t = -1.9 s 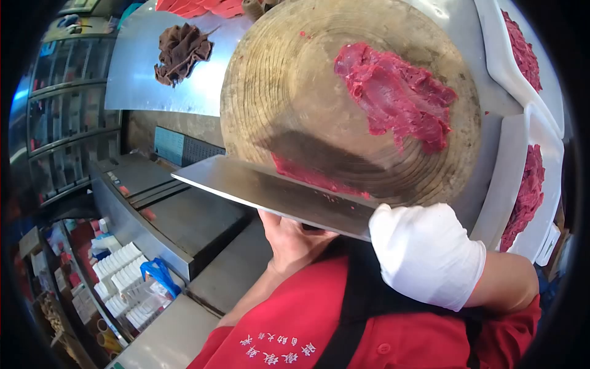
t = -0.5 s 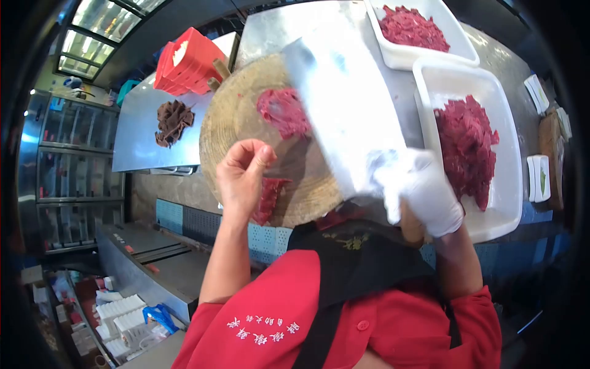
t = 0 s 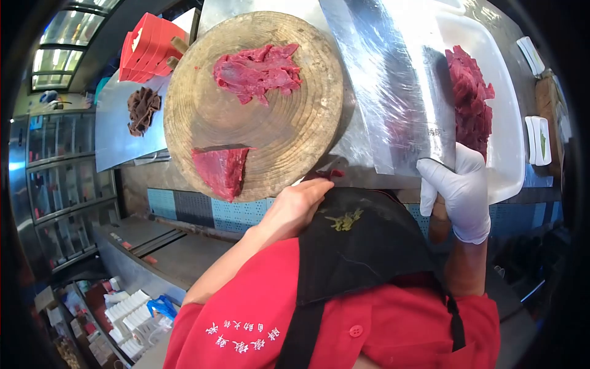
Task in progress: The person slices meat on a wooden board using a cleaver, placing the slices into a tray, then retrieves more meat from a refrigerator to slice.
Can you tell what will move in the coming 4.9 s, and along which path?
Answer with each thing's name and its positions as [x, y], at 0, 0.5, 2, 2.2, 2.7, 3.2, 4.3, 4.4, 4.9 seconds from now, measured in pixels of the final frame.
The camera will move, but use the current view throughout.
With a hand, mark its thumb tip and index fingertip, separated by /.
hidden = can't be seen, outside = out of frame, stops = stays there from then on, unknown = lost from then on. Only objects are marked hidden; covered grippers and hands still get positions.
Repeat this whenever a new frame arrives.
steel cleaver: [398, 83] [395, 88] [228, 169] [218, 171] [214, 167] [221, 146] [360, 36] [329, 32] [209, 166]
chunk of raw red meat: [221, 170] [221, 170] [222, 159] [221, 158] [221, 157] [216, 164] [211, 175] [211, 175] [211, 181]
left hand: [319, 198]/[331, 184] [335, 199]/[337, 183] [241, 177]/[225, 165] [241, 179]/[226, 166] [241, 176]/[218, 162] [228, 173]/[206, 162] [189, 69]/[186, 57] [157, 94]/[153, 86] [232, 176]/[198, 161]
right hand: [423, 162]/[419, 164] [437, 184]/[435, 185] [308, 168]/[295, 144] [288, 164]/[280, 143] [276, 163]/[281, 151] [291, 157]/[297, 150] [395, 122]/[390, 125] [374, 122]/[369, 125] [288, 171]/[289, 166]

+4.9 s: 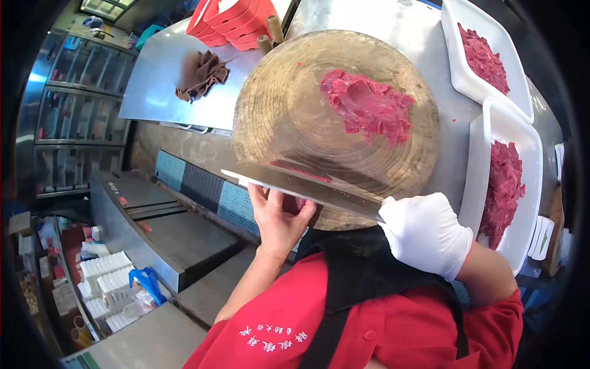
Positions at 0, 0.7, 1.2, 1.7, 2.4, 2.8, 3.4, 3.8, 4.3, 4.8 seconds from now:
steel cleaver: [309, 189] [274, 178] [254, 156] [332, 144] [500, 164] [424, 134] [308, 195] [271, 172] [248, 153] [361, 156]
chunk of raw red meat: [295, 200] [295, 175] [292, 198] [303, 192] [303, 192] [303, 192] [296, 173] [290, 199] [285, 188] [315, 197]
left hand: [311, 199]/[287, 173] [314, 203]/[296, 183] [310, 192]/[292, 169] [291, 174]/[273, 146] [368, 91]/[370, 83] [286, 104]/[272, 90] [312, 198]/[297, 181] [312, 199]/[297, 179] [307, 191]/[290, 170] [276, 168]/[284, 136]
right hand: [393, 228]/[397, 224] [360, 209]/[365, 203] [319, 200]/[323, 188] [406, 211]/[421, 213] [485, 226]/[480, 227] [445, 224]/[445, 230] [400, 233]/[406, 228] [353, 211]/[359, 203] [310, 194]/[314, 182] [417, 240]/[426, 243]

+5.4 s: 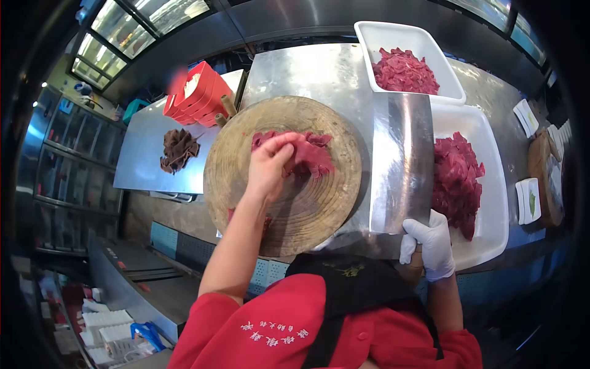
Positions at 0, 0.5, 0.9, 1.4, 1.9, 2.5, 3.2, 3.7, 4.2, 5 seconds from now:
steel cleaver: [402, 161] [292, 180] [253, 224] [238, 225] [230, 215] [247, 215] [239, 226] [228, 212] [253, 232] [210, 204]
chunk of raw red meat: [264, 221] [264, 221] [243, 211] [242, 211] [235, 223] [244, 224] [237, 210] [240, 222] [242, 213] [228, 222]
left hand: [291, 146]/[295, 135] [229, 193]/[223, 189] [258, 230]/[241, 218] [258, 232]/[251, 223] [253, 223]/[238, 212] [250, 226]/[241, 220] [256, 227]/[245, 223] [249, 222]/[240, 218] [251, 230]/[244, 224] [241, 222]/[229, 212]
right hand: [407, 222]/[403, 223] [349, 227]/[357, 231] [321, 237]/[323, 233] [303, 232]/[304, 224] [281, 227]/[287, 224] [313, 229]/[315, 225] [303, 238]/[304, 230] [279, 227]/[286, 226] [321, 248]/[324, 243] [249, 228]/[253, 221]

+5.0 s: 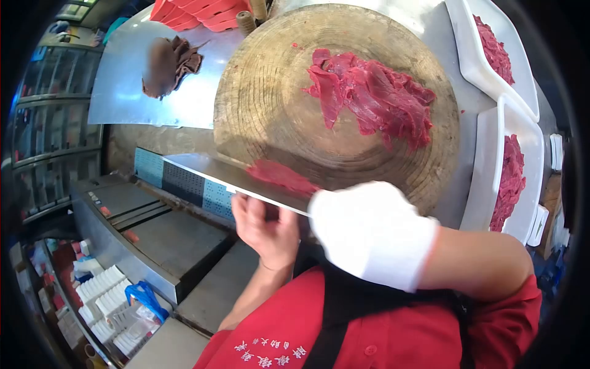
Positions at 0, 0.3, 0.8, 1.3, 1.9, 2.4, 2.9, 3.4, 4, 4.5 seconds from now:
steel cleaver: [244, 180] [301, 205] [360, 153] [323, 228] [263, 177] [337, 175] [319, 223] [300, 195] [354, 160] [327, 226]
chunk of raw red meat: [275, 208] [278, 196] [298, 202] [286, 184] [291, 201] [299, 206] [288, 186] [298, 204] [306, 208] [293, 186]
left hand: [287, 196]/[271, 184] [283, 187]/[270, 188] [285, 197]/[276, 195] [291, 202]/[276, 192] [289, 193]/[283, 189] [289, 202]/[280, 198] [295, 204]/[287, 197] [300, 198]/[292, 195] [301, 208]/[295, 203] [310, 210]/[300, 202]
right hand: [328, 235]/[335, 221] [387, 258]/[391, 251] [430, 239]/[432, 237] [419, 271]/[426, 263] [355, 233]/[360, 224] [414, 241]/[423, 242] [419, 272]/[425, 264] [396, 255]/[404, 247] [428, 231]/[435, 232] [426, 268]/[429, 249]

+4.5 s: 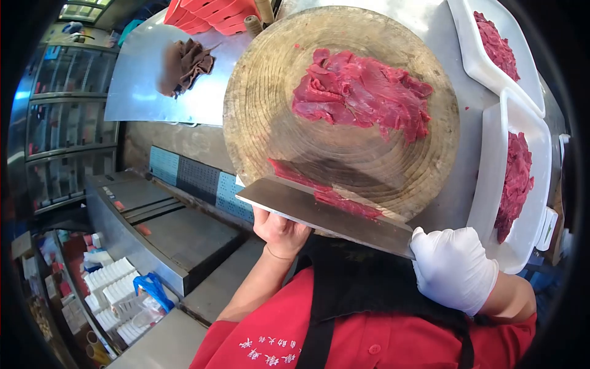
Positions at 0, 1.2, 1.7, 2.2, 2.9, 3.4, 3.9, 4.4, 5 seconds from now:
steel cleaver: [324, 214] [332, 160] [312, 209] [269, 176] [319, 209] [292, 201] [248, 169] [321, 188] [290, 197]
chunk of raw red meat: [293, 175] [306, 189] [295, 176] [295, 203] [299, 181] [293, 178] [288, 180] [321, 202] [312, 191]
left hand: [309, 199]/[299, 190] [301, 194]/[294, 188] [307, 198]/[301, 194] [306, 192]/[297, 185] [308, 198]/[297, 191] [312, 201]/[304, 194] [314, 203]/[310, 196] [318, 205]/[311, 198] [324, 203]/[313, 191]
right hand: [424, 260]/[426, 240] [422, 234]/[427, 234] [411, 254]/[418, 248] [353, 226]/[362, 215] [417, 260]/[423, 254] [391, 247]/[397, 239] [327, 221]/[332, 207] [415, 249]/[422, 248] [384, 248]/[390, 238]

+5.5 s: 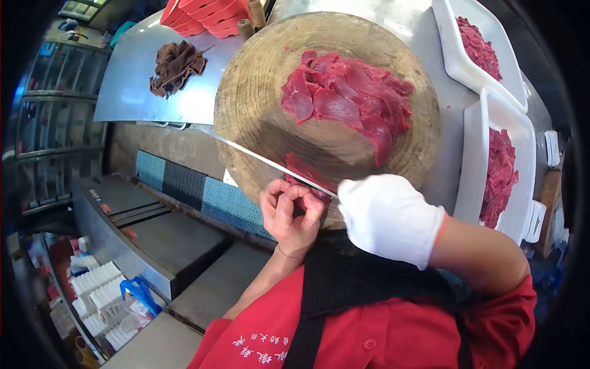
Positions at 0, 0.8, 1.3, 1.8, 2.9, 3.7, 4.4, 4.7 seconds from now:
steel cleaver: [272, 161] [285, 191] [254, 174] [317, 211] [328, 175] [310, 201] [342, 149] [323, 211]
chunk of raw red meat: [307, 191] [300, 185] [291, 183] [300, 187] [305, 195] [299, 184] [310, 197] [303, 191]
left hand: [309, 193]/[303, 189] [310, 195]/[295, 182] [312, 193]/[298, 181] [307, 196]/[293, 188] [303, 195]/[297, 193] [309, 193]/[292, 182] [304, 200]/[300, 197] [309, 199]/[299, 196]
right hand: [347, 216]/[354, 206] [380, 245]/[382, 234] [333, 228]/[341, 215] [404, 259]/[409, 254] [397, 231]/[402, 227] [398, 260]/[404, 250] [412, 217]/[417, 216] [411, 254]/[417, 250]

